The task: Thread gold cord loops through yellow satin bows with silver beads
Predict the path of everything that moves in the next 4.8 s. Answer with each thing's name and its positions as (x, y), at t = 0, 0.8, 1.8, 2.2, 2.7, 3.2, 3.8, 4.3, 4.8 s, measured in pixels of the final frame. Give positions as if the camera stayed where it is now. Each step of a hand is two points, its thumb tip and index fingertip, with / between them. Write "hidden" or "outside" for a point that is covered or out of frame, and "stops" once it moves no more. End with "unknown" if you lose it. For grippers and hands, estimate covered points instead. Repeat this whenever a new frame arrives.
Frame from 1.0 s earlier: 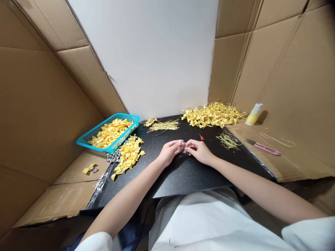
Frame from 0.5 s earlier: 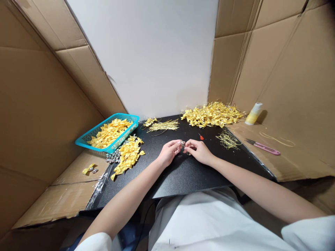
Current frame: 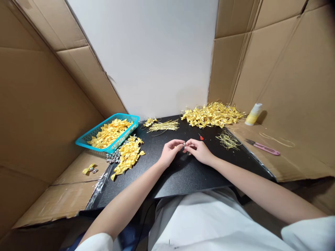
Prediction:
yellow satin bow: hidden (174, 146) (176, 145) (176, 146) (178, 147) (185, 153) (185, 153) (187, 153) (193, 155)
silver bead: (184, 145) (185, 145) (182, 141) (182, 142) (182, 145) (183, 147) (186, 150) (186, 151) (195, 156)
needle with yellow thread: hidden (186, 145) (181, 139) (184, 138) (185, 132) (183, 131) (190, 141) stops
left hand: (184, 145)/(184, 144) (184, 147)/(183, 147) (181, 135)/(178, 137) (186, 135)/(183, 136) (185, 120)/(182, 122) (182, 115)/(179, 117) (192, 133)/(190, 133) (184, 149)/(184, 145) (184, 154)/(187, 149)
right hand: (184, 147)/(185, 148) (184, 148)/(186, 147) (184, 148)/(184, 147) (183, 146)/(182, 140) (183, 147)/(182, 145) (183, 149)/(183, 145) (188, 134)/(187, 131) (189, 126)/(187, 127) (186, 125)/(184, 126)

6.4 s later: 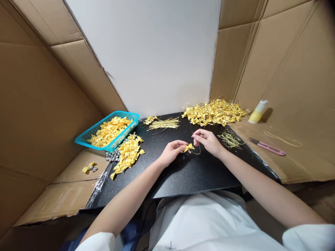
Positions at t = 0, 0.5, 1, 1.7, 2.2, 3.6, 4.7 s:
yellow satin bow: (189, 147) (181, 149) (182, 150) (185, 142) stops
needle with yellow thread: (199, 149) (188, 156) (187, 157) (191, 150) hidden hidden hidden
left hand: (188, 146)/(188, 145) (186, 146)/(182, 145) (186, 147)/(181, 144) (186, 143)/(186, 147) stops
right hand: (192, 136)/(193, 138) (186, 145)/(186, 147) (184, 146)/(182, 147) (188, 143)/(190, 148) stops

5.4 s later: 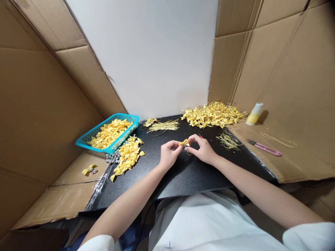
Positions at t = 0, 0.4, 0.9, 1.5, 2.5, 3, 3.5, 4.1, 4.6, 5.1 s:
yellow satin bow: (184, 143) (186, 145) (187, 147) (191, 150) (186, 148) (188, 151) (189, 152) (188, 154) (190, 152) (190, 152)
needle with yellow thread: (188, 150) (185, 143) (192, 140) (197, 135) (193, 139) (194, 139) (197, 140) stops
left hand: (183, 145)/(183, 146) (185, 148)/(185, 149) (183, 150)/(185, 151) (189, 152)/(188, 153) (187, 147)/(181, 145) (188, 151)/(187, 148) (193, 158)/(191, 151) (189, 149)/(190, 148) stops
right hand: (186, 148)/(188, 144) (186, 144)/(186, 144) (196, 132)/(198, 132) (210, 109)/(213, 112) (201, 125)/(204, 126) (202, 126)/(203, 126) (206, 123)/(208, 124) (206, 123)/(208, 124) (207, 123)/(208, 123) (209, 122)/(211, 123)

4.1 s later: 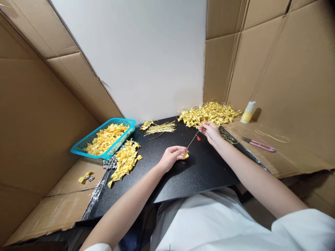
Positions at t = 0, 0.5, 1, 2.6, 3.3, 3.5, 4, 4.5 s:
needle with yellow thread: (193, 139) (193, 139) (194, 138) hidden (184, 146) (183, 147) (185, 151) (183, 145)
short gold cord: hidden hidden hidden hidden hidden (156, 136) (167, 136) (178, 146)
left hand: (186, 150)/(187, 150) (185, 153)/(187, 148) (186, 150)/(186, 148) (188, 165)/(190, 161) (175, 143)/(174, 138) (158, 137)/(157, 137) (168, 136)/(166, 139) (181, 146)/(178, 145)

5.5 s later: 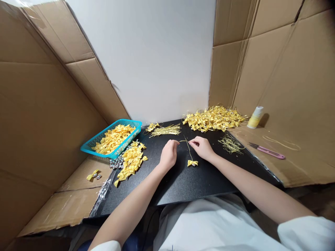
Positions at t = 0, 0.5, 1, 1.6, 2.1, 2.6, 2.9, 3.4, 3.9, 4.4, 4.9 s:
short gold cord: (183, 141) (182, 141) (188, 148) (185, 145) (180, 146) (182, 144) (185, 146) stops
left hand: (176, 144)/(180, 146) (177, 144)/(177, 150) (186, 149)/(186, 152) (181, 146)/(184, 143) (179, 141)/(179, 139) (181, 143)/(182, 141) (180, 148)/(185, 147) (182, 147)/(183, 149) stops
right hand: (190, 143)/(188, 145) (187, 144)/(188, 146) (186, 144)/(189, 144) (185, 145)/(189, 144) (181, 149)/(184, 147) (182, 146)/(186, 146) stops

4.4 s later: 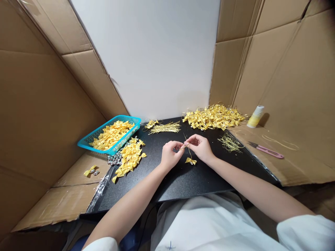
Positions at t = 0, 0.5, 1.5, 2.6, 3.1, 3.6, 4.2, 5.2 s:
yellow satin bow: (191, 161) (191, 161) (191, 161) (191, 161) (191, 161) (192, 162) (191, 159) (183, 144)
left hand: (184, 146)/(184, 149) (184, 146)/(184, 148) (185, 150)/(185, 152) (185, 148)/(185, 151) (183, 150)/(184, 152) (189, 160)/(189, 156) (188, 157)/(186, 157) (186, 147)/(180, 146)
right hand: (183, 143)/(187, 143) (183, 145)/(186, 143) (188, 148)/(187, 149) (188, 148)/(186, 149) (186, 150)/(185, 150) (189, 146)/(189, 148) (189, 145)/(189, 147) (187, 145)/(186, 147)

